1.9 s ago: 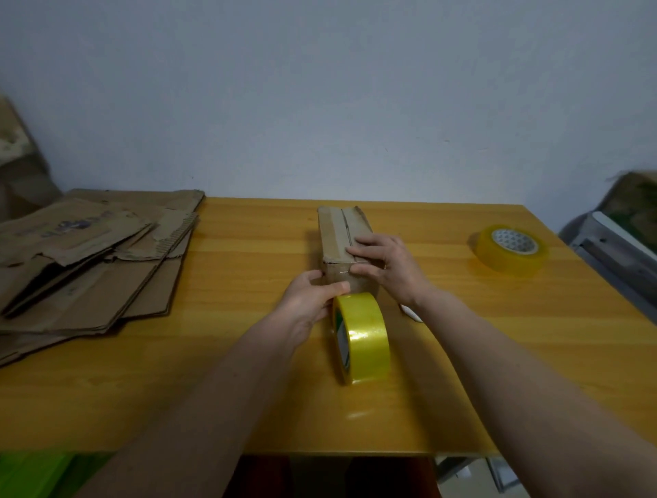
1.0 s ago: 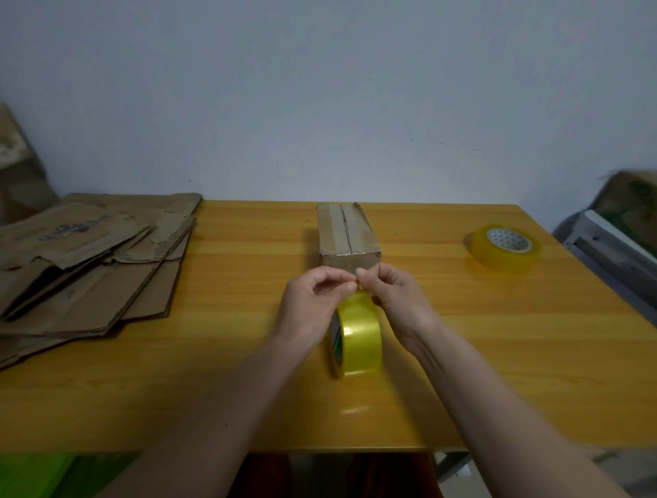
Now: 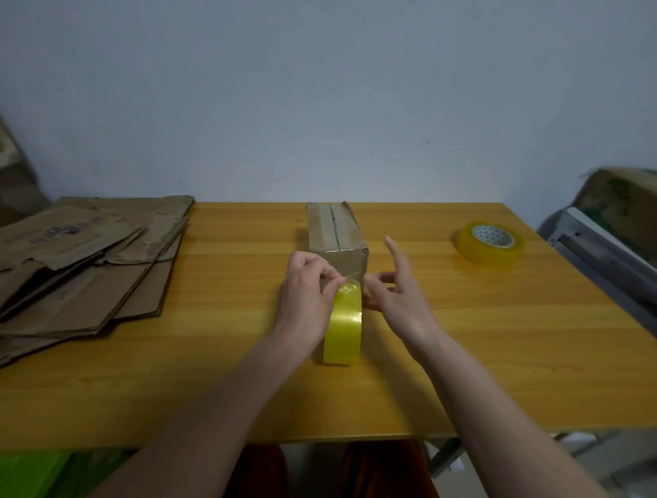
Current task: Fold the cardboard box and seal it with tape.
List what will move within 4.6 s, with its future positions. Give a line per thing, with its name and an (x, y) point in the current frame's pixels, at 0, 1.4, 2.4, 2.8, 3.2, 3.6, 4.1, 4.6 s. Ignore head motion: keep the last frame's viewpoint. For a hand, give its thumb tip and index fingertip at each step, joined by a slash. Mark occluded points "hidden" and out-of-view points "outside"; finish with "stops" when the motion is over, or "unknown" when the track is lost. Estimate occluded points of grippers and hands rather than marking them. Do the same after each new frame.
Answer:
small cardboard box: (337, 242) (303, 288) (306, 292) (305, 292) (308, 276) (318, 270) stops
yellowish tape roll with green-and-white core: (342, 322) (472, 314) (472, 314) (472, 314) (472, 314) (481, 322) (447, 331) (406, 330)
left hand: (339, 278)/(336, 281) (298, 312)/(282, 273) (303, 302)/(302, 293) (303, 301)/(306, 296) (310, 287)/(322, 276) (384, 314)/(397, 294) (396, 307)/(407, 310) (360, 296)/(364, 302)
right hand: (360, 268)/(366, 247) (303, 310)/(320, 281) (298, 241)/(298, 237) (288, 225)/(299, 243) (340, 249)/(339, 228) (456, 346)/(470, 320) (428, 369)/(432, 330) (396, 372)/(410, 325)

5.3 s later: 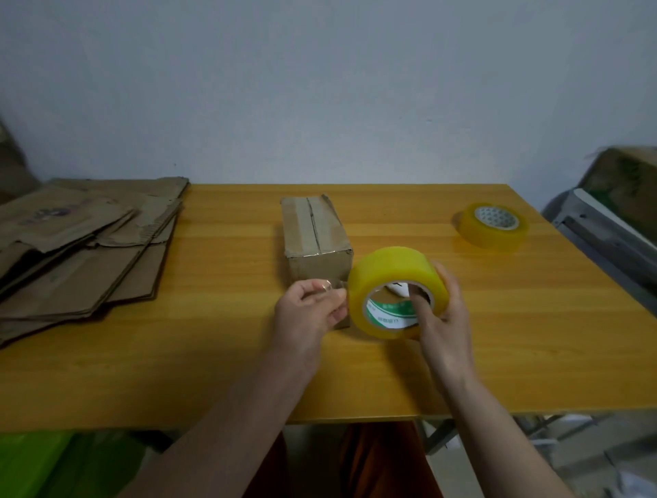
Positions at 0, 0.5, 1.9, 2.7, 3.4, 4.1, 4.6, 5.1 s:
small cardboard box: (316, 249) (316, 249) (316, 249) (288, 244) (332, 246) (353, 248) stops
yellowish tape roll with green-and-white core: (396, 293) (397, 293) (383, 248) (333, 284) (338, 325) (338, 321) (338, 321) (343, 327)
small white box cutter: (398, 290) (398, 290) (398, 290) (398, 290) (398, 290) (408, 293) (345, 242) (332, 256)
left hand: (342, 293)/(331, 286) (304, 292)/(302, 285) (275, 261)/(277, 266) (299, 238)/(263, 235) (321, 251)/(300, 209) (328, 272)/(326, 211) (323, 264)/(273, 218) (322, 283)/(325, 284)
right hand: (407, 288)/(425, 256) (424, 305)/(430, 253) (413, 253)/(408, 217) (344, 300)/(343, 255) (323, 290)/(330, 274) (399, 295)/(403, 292) (338, 250)/(330, 239) (331, 263)/(322, 255)

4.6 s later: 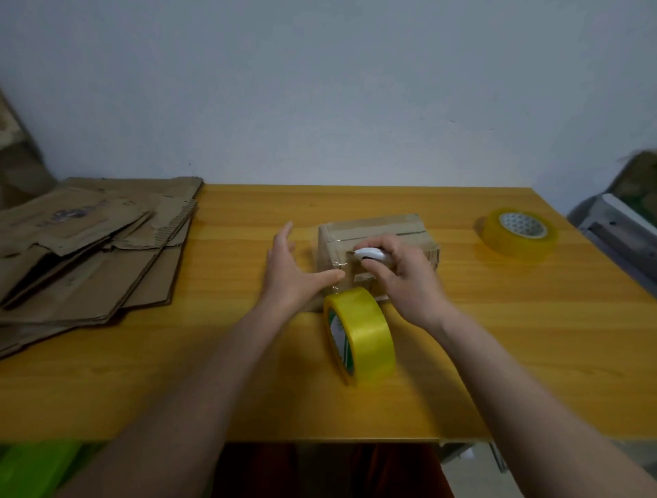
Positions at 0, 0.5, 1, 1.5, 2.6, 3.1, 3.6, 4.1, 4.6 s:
yellowish tape roll with green-and-white core: (359, 335) (363, 339) (363, 340) (363, 341) (358, 347) (366, 349) (363, 340) (372, 336) (372, 336)
small white box cutter: (372, 255) (358, 268) (346, 278) (395, 275) (398, 322) stops
left hand: (344, 274)/(292, 224) (342, 293)/(345, 294) (343, 293)/(341, 291) (346, 294)/(340, 293) (339, 298)/(335, 298) (348, 297)/(341, 299) (355, 298)/(344, 291) (348, 293)/(348, 287) (355, 294)/(358, 288)
right hand: (362, 261)/(354, 250) (353, 274)/(344, 266) (340, 285)/(333, 273) (385, 280)/(381, 267) (341, 268)/(326, 242) (343, 288)/(350, 303) (359, 284)/(367, 296) (374, 280)/(379, 295) (374, 286)/(373, 296)

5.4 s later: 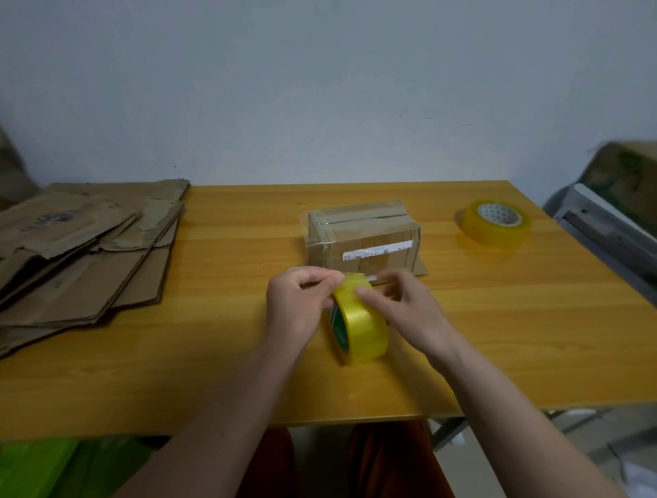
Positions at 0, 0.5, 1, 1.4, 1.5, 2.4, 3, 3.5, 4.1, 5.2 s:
small cardboard box: (363, 240) (363, 247) (331, 261) (301, 279) (302, 279) (305, 277) (303, 275) (305, 276) (276, 283) (297, 268)
yellowish tape roll with green-and-white core: (357, 318) (460, 304) (467, 307) stops
left hand: (341, 275)/(342, 273) (324, 200)/(336, 196) (299, 230)/(289, 255) (281, 267)/(291, 261) (283, 269)/(292, 259) (283, 279)/(295, 260) (305, 294)/(295, 262) (308, 283)/(293, 268) (287, 253)/(271, 237) (312, 283)/(313, 247)
right hand: (351, 292)/(368, 281) (441, 316)/(450, 305) (346, 226)/(350, 220) (307, 277)/(297, 262) (309, 288)/(299, 260) (335, 229)/(313, 227) (311, 279)/(308, 245) (316, 282)/(310, 248) (309, 272)/(298, 249) (333, 250)/(345, 258)

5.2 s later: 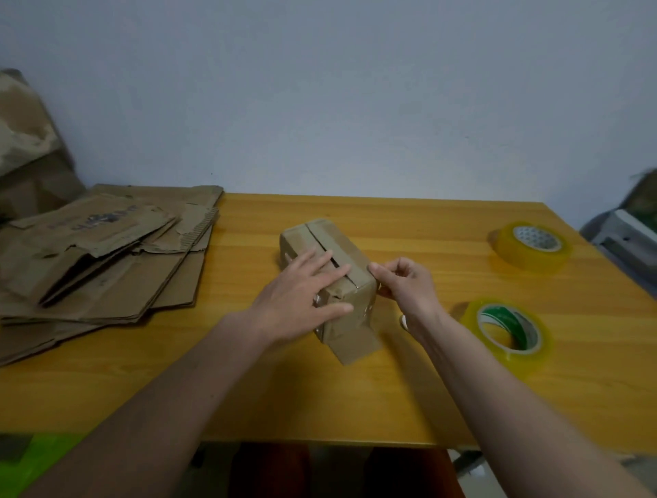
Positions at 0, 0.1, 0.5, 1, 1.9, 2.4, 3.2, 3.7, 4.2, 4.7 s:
small cardboard box: (331, 281) (339, 282) (347, 275) (347, 274) (347, 274) (347, 274) (347, 274) (347, 274) (324, 272) (330, 252)
yellowish tape roll with green-and-white core: (506, 335) (506, 335) (503, 329) (471, 332) (433, 320) (437, 313) (435, 256) (422, 268) (395, 276) (361, 295)
left hand: (349, 299)/(349, 262) (350, 295)/(355, 262) (387, 298)/(383, 279) (418, 340)/(418, 287) (387, 304)/(390, 305) (348, 314)/(349, 316) (326, 273)/(324, 282) (315, 288)/(320, 297) (294, 262)/(300, 246) (332, 257)/(312, 243)
right hand: (369, 266)/(381, 275) (378, 268)/(387, 280) (466, 334)/(470, 315) (463, 370)/(468, 336) (437, 359)/(446, 307) (450, 313)/(461, 276) (459, 258)/(460, 227) (440, 273)/(442, 246) (412, 290)/(417, 263) (381, 280)/(373, 292)

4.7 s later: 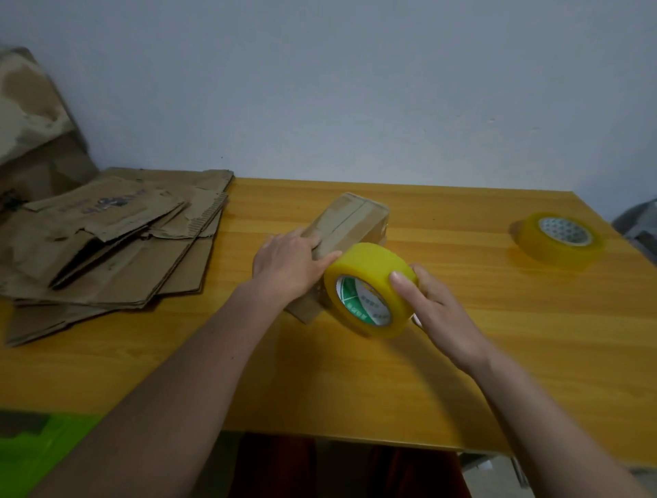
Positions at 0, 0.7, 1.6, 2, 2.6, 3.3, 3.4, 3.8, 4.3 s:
small cardboard box: (339, 241) (348, 249) (383, 258) stops
yellowish tape roll with green-and-white core: (371, 289) (402, 335) (370, 337) (370, 337) (375, 342) (378, 347) stops
small white box cutter: (417, 320) hidden (424, 318) (412, 265) (372, 278) (369, 279) (370, 278) (367, 284) (415, 299)
left hand: (341, 248)/(321, 231) (353, 255)/(322, 227) (360, 285)/(349, 229) (361, 289)/(343, 213) (348, 299)/(351, 300) (350, 301)/(358, 300) (350, 300)/(359, 298) (352, 302)/(358, 300) (353, 301)/(353, 300)
right hand: (392, 274)/(383, 285) (398, 286)/(389, 317) (426, 320)/(429, 311) (399, 275)/(402, 264) (361, 286)/(362, 278) (362, 291)/(362, 282) (363, 289)/(363, 280) (361, 292)/(360, 285) (406, 304)/(417, 288)

